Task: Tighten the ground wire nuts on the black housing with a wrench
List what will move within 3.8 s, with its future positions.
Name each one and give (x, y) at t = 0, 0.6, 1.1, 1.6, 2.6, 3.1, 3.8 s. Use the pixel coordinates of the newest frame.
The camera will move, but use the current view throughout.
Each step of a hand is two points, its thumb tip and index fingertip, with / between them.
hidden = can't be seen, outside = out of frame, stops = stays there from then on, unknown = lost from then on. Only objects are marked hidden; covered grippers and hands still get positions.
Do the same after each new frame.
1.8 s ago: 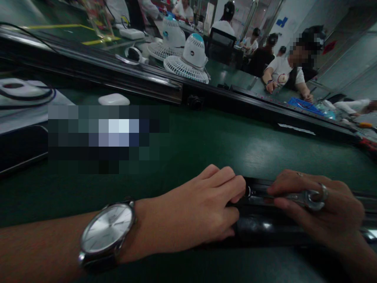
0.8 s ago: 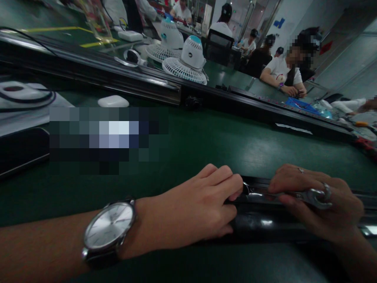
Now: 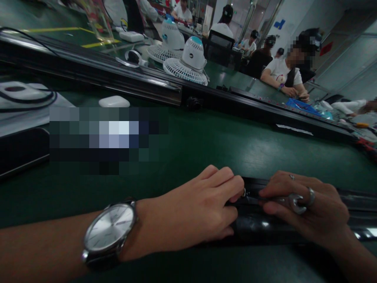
silver open-end wrench: (275, 199) (284, 195) (281, 195) (280, 195) (286, 196) (282, 197) (285, 194)
right hand: (262, 205)/(263, 199) (272, 203)/(272, 196) (267, 200)/(273, 195) (269, 202)/(272, 197) (280, 199)/(279, 197) (273, 201)/(276, 199) (279, 198)/(281, 200)

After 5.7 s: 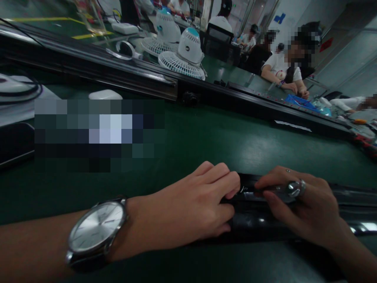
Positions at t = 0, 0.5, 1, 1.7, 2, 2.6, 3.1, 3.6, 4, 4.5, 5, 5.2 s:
silver open-end wrench: (271, 190) (277, 197) (280, 190) (283, 198) (280, 190) (271, 195) (278, 187) (269, 190) (282, 190) (273, 189) (279, 192) (281, 185)
right hand: (265, 194)/(258, 192) (275, 204)/(264, 204) (274, 193)/(267, 191) (278, 200)/(266, 199) (273, 194)/(268, 190) (271, 199)/(261, 197) (272, 190)/(270, 186) (267, 193)/(261, 189) (274, 199)/(274, 191) (265, 195)/(266, 189) (272, 195)/(270, 191) (274, 192)/(276, 185)

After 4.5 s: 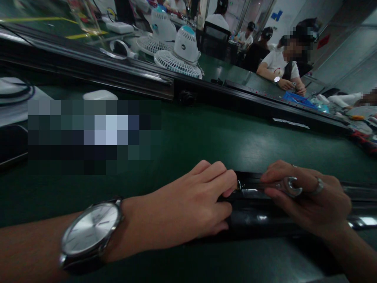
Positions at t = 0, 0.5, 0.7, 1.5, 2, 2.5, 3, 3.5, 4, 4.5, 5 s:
silver open-end wrench: (270, 186) (276, 189) (278, 183) (272, 192) (281, 178) (273, 181) (277, 179) (272, 184) (272, 188) (275, 185) (268, 188)
right hand: (263, 193)/(264, 186) (269, 193)/(267, 189) (271, 190)/(273, 183) (267, 194)/(263, 195) (281, 176)/(279, 173) (269, 178)/(265, 181) (261, 182)/(258, 185) (253, 185)/(253, 185) (254, 191)/(251, 191) (255, 187)/(256, 187) (250, 191)/(252, 190)

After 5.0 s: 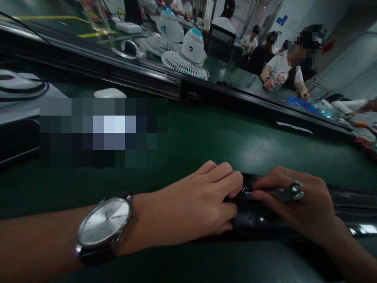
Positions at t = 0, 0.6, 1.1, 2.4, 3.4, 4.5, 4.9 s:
silver open-end wrench: (272, 190) (282, 185) (277, 188) (278, 193) (283, 194) (282, 189) (275, 194)
right hand: (255, 192)/(257, 191) (263, 185)/(264, 188) (259, 186)/(262, 188) (259, 191)/(262, 193) (263, 198)/(266, 198) (264, 192)/(266, 189) (261, 197)/(262, 198)

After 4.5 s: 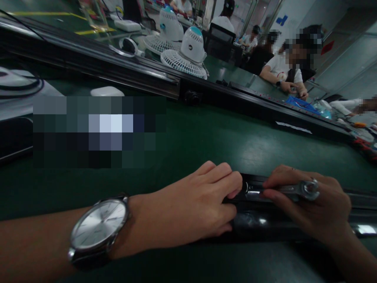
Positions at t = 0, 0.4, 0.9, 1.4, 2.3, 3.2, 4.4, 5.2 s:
silver open-end wrench: (282, 190) (274, 195) (283, 192) (276, 194) (278, 194) (280, 193) (286, 201) (281, 197)
left hand: (233, 224)/(224, 218) (231, 224)/(222, 216) (232, 225)/(223, 217) (232, 224)/(223, 217) (232, 224)/(223, 217) (232, 217)/(220, 215) stops
right hand: (264, 192)/(265, 190) (261, 198)/(261, 199) (265, 195)/(267, 194) (259, 197)/(264, 195) (261, 198)/(265, 195) (262, 195)/(267, 194) (273, 204)/(275, 207) (271, 199)/(270, 203)

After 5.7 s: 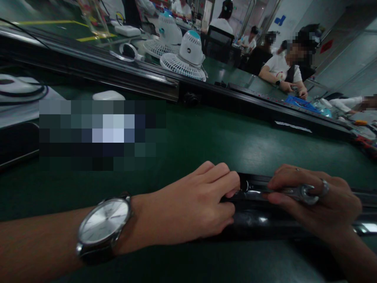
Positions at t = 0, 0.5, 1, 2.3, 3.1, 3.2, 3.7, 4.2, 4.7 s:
silver open-end wrench: (281, 191) (275, 192) (289, 194) (272, 191) (276, 188) (274, 188) (284, 193) (276, 188) (270, 190)
left hand: (232, 217)/(221, 216) (232, 217)/(220, 214) (238, 216)/(234, 209) (231, 199)/(232, 198) (232, 201)/(232, 201) (233, 201)/(231, 201) (234, 202)/(235, 200) (233, 199)/(234, 199) (232, 198)/(232, 199)
right hand: (265, 197)/(271, 193) (260, 197)/(266, 193) (276, 197)/(280, 200) (262, 192)/(263, 191) (262, 193)/(269, 189) (261, 193)/(267, 189) (277, 198)/(275, 200) (262, 192)/(269, 188) (261, 192)/(267, 191)

